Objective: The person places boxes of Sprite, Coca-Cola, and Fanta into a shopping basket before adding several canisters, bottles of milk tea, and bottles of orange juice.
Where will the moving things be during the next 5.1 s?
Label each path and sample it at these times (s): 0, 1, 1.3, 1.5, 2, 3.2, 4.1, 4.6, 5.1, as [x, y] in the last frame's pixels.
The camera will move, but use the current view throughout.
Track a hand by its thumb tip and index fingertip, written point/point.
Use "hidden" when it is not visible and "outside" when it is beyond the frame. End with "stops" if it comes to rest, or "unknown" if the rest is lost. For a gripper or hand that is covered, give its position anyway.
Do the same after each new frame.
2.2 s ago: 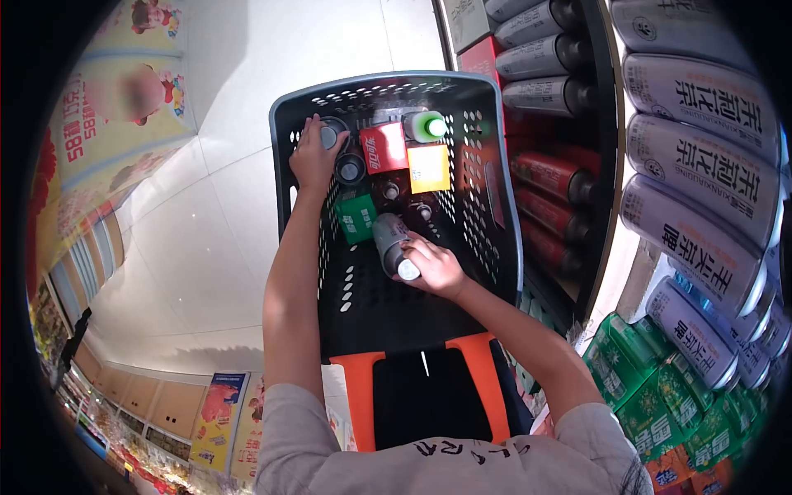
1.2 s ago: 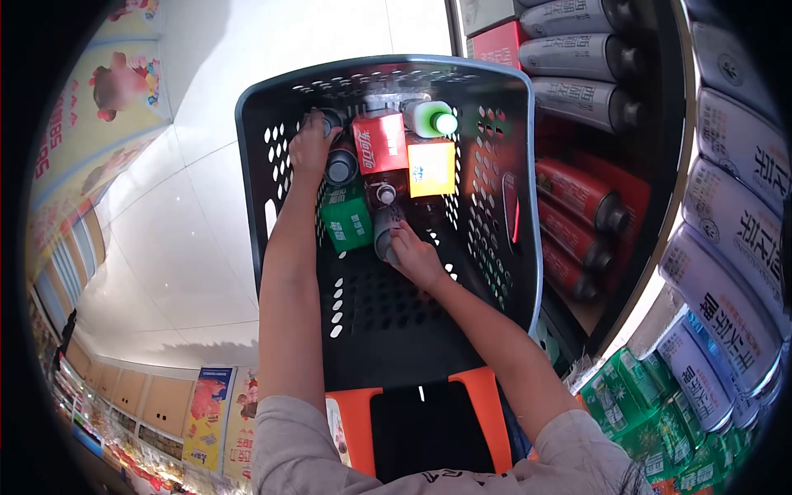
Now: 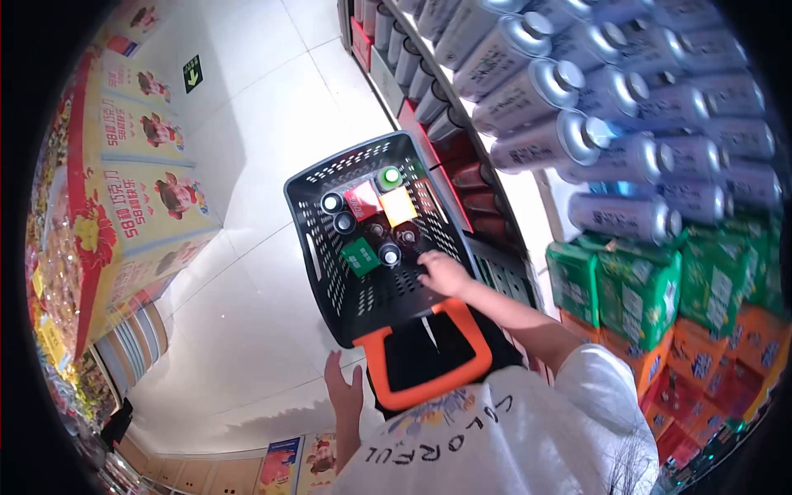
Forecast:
black shopping basket with orange handle: [381, 245] [384, 257] [377, 244] [373, 231] [361, 196] [313, 100] [294, 63] stops
left hand: [356, 369]/[338, 352] [382, 364]/[368, 346] [377, 356]/[361, 334] [371, 341]/[356, 318] [341, 284]/[342, 268] [268, 156]/[264, 153] [242, 91]/[245, 95] outside outside
right hand: [422, 277]/[422, 262] [463, 327]/[461, 305] [459, 318]/[455, 292] [453, 301]/[448, 275] [435, 252]/[431, 222] [364, 113]/[359, 102] [326, 37]/[325, 36] outside outside

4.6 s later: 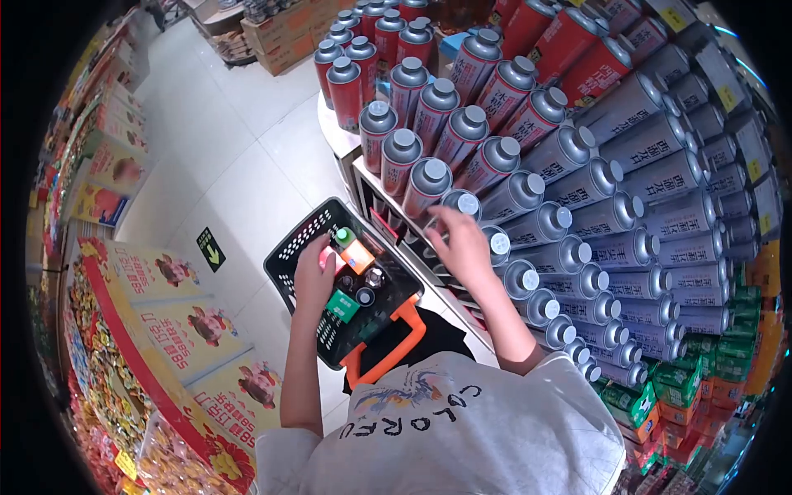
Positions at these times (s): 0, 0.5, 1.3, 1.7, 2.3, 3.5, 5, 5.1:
pink and white canister: [398, 162] [398, 165] [380, 191] [337, 232] [318, 302] [331, 316] [321, 316] [321, 316]
pink and white canister: [424, 188] [422, 191] [424, 190] [422, 184] [368, 227] [349, 295] [353, 272] [353, 273]
left hand: [330, 256]/[325, 236] [409, 154]/[414, 131] [384, 173]/[377, 166] [330, 222]/[324, 218] [310, 303]/[302, 303] [339, 323]/[332, 322] [336, 336]/[327, 325] [335, 337]/[328, 325]
right hand: [429, 235]/[435, 214] [416, 180]/[439, 161] [420, 177]/[438, 162] [416, 175]/[434, 163] [354, 224]/[366, 207] [358, 309]/[355, 299] [378, 269]/[384, 261] [379, 270]/[385, 263]

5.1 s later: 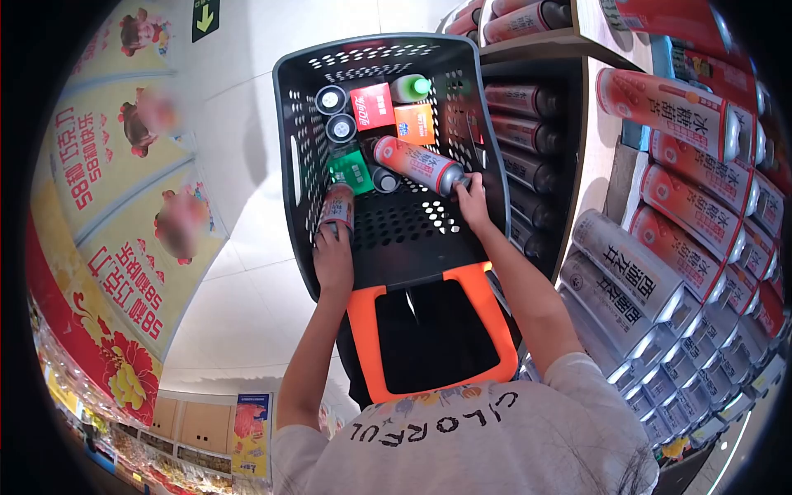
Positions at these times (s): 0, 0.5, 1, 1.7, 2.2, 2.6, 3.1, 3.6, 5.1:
black shopping basket with orange handle: [389, 173] [389, 173] [389, 173] [407, 181] [427, 206] [412, 143] [408, 38] outside outside
pink and white canister: [337, 212] [337, 208] [336, 207] outside stops
pink and white canister: [418, 165] [387, 165] [375, 163] outside stops
left hand: [337, 246]/[334, 222] [336, 244]/[334, 222] [338, 246]/[335, 224] [359, 372]/[345, 357] [384, 362]/[341, 332] [364, 317]/[333, 280] [330, 217]/[311, 170] [286, 10]/[278, 6] unknown
right hand: [454, 184]/[465, 179] [408, 180]/[423, 165] [424, 168]/[421, 165] [453, 275]/[458, 254] [465, 379]/[485, 376] [484, 335]/[493, 338] [492, 194]/[509, 225] outside/[484, 6] unknown

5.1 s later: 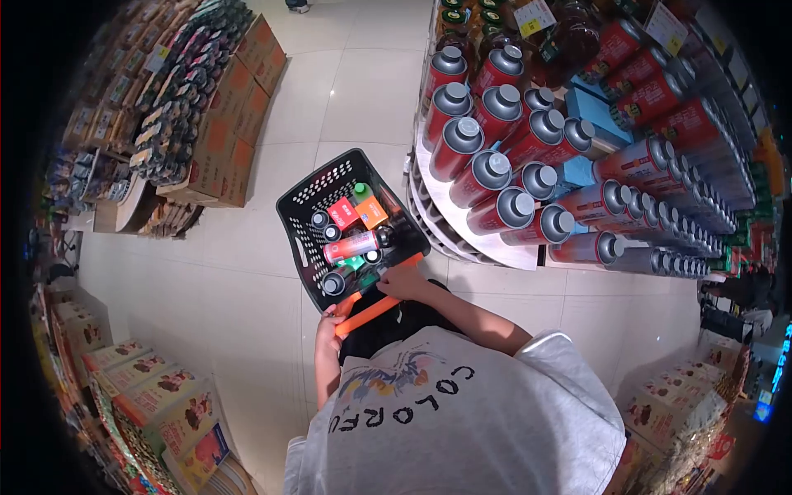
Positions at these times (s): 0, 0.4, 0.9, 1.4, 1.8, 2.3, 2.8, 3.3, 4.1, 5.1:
red canister: [455, 147] [455, 147] [455, 147] [455, 147] [443, 152] [397, 150] [298, 185] [316, 193] [332, 199] [330, 194]
red canister: [480, 178] [480, 178] [480, 178] [480, 183] [482, 182] [479, 183] [464, 178] [355, 195] [364, 191] [356, 188]
left hand: [343, 317]/[335, 305] [326, 293]/[324, 288] [432, 142]/[438, 117] [472, 142]/[463, 121] [455, 147]/[450, 130] [398, 143]/[385, 126] [293, 175]/[281, 170] [316, 193]/[306, 188] [336, 201]/[327, 194] [335, 203]/[322, 190]
right hand: [380, 287]/[388, 289] [361, 262]/[371, 265] [478, 186]/[491, 173] [483, 169]/[504, 159] [486, 163]/[503, 156] [482, 164]/[502, 156] [448, 160]/[466, 144] [349, 191]/[356, 179] [358, 190]/[363, 178] [357, 194]/[359, 172]

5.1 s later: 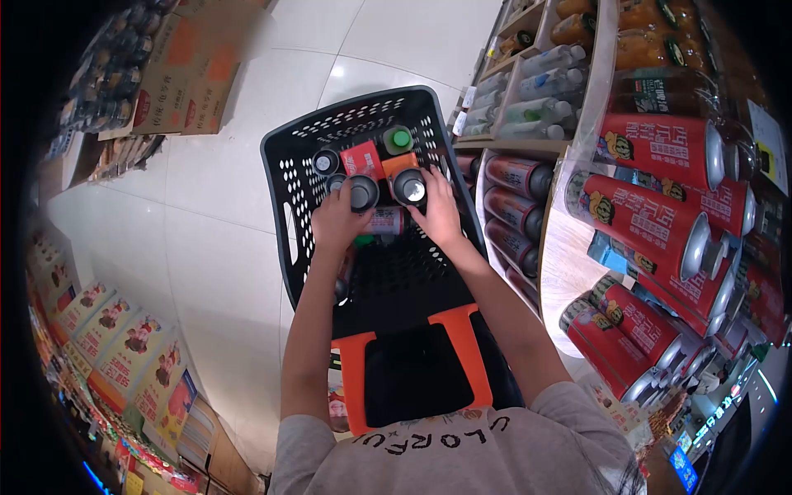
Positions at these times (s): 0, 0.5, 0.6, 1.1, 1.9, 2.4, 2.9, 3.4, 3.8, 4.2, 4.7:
black shopping basket with orange handle: [374, 220] [375, 235] [376, 231] [373, 247] [373, 176] [380, 111] [386, 56] [399, 44] [395, 47] stops
red canister: [361, 192] [402, 12] stops
red canister: [408, 187] [445, 31] stops
clear bottle with blue label: hidden hidden hidden hidden hidden hidden hidden hidden [559, 70] [558, 75] [551, 42]
left hand: [369, 212]/[348, 183] [321, 380]/[311, 371] [341, 394]/[360, 392] [353, 391]/[361, 390] [307, 331]/[317, 327] [273, 237]/[290, 236] [273, 130]/[297, 135] [277, 66]/[296, 81] [279, 49]/[295, 75] [283, 43]/[296, 79] [287, 37]/[300, 68]
right hand: [411, 206]/[424, 170] [452, 404]/[457, 374] [436, 439]/[444, 411] [413, 447]/[444, 419] [378, 411]/[413, 383] [345, 330]/[397, 299] [343, 196]/[407, 185] [544, 53]/[556, 65] [564, 62]/[585, 96] [558, 74]/[587, 97] [546, 59]/[561, 68]

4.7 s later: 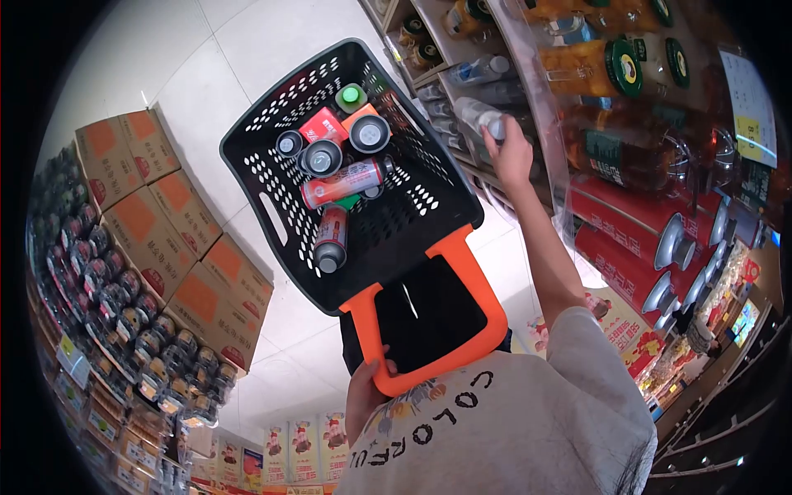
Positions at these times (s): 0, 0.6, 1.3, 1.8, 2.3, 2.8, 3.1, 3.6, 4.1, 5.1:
black shopping basket with orange handle: [354, 182] [341, 194] [340, 190] [340, 194] [347, 210] [333, 200] [294, 136] [204, 25] hidden hidden
clear bottle with blue label: [479, 118] [454, 196] [399, 184] [412, 201] stops
left hand: [373, 361]/[386, 350] [373, 361]/[385, 347] [371, 361]/[384, 346] [371, 351]/[378, 341] [356, 336]/[368, 336] [399, 341]/[374, 329] [337, 288]/[331, 294] [232, 141]/[235, 170] outside/[178, 25] unknown
right hand: [483, 128]/[500, 120] [483, 223]/[496, 207] [419, 202]/[415, 181] [438, 241]/[445, 214] [442, 375]/[461, 341] [407, 350]/[421, 311] [378, 322]/[400, 274] [274, 175]/[312, 129] [194, 14]/outside unknown

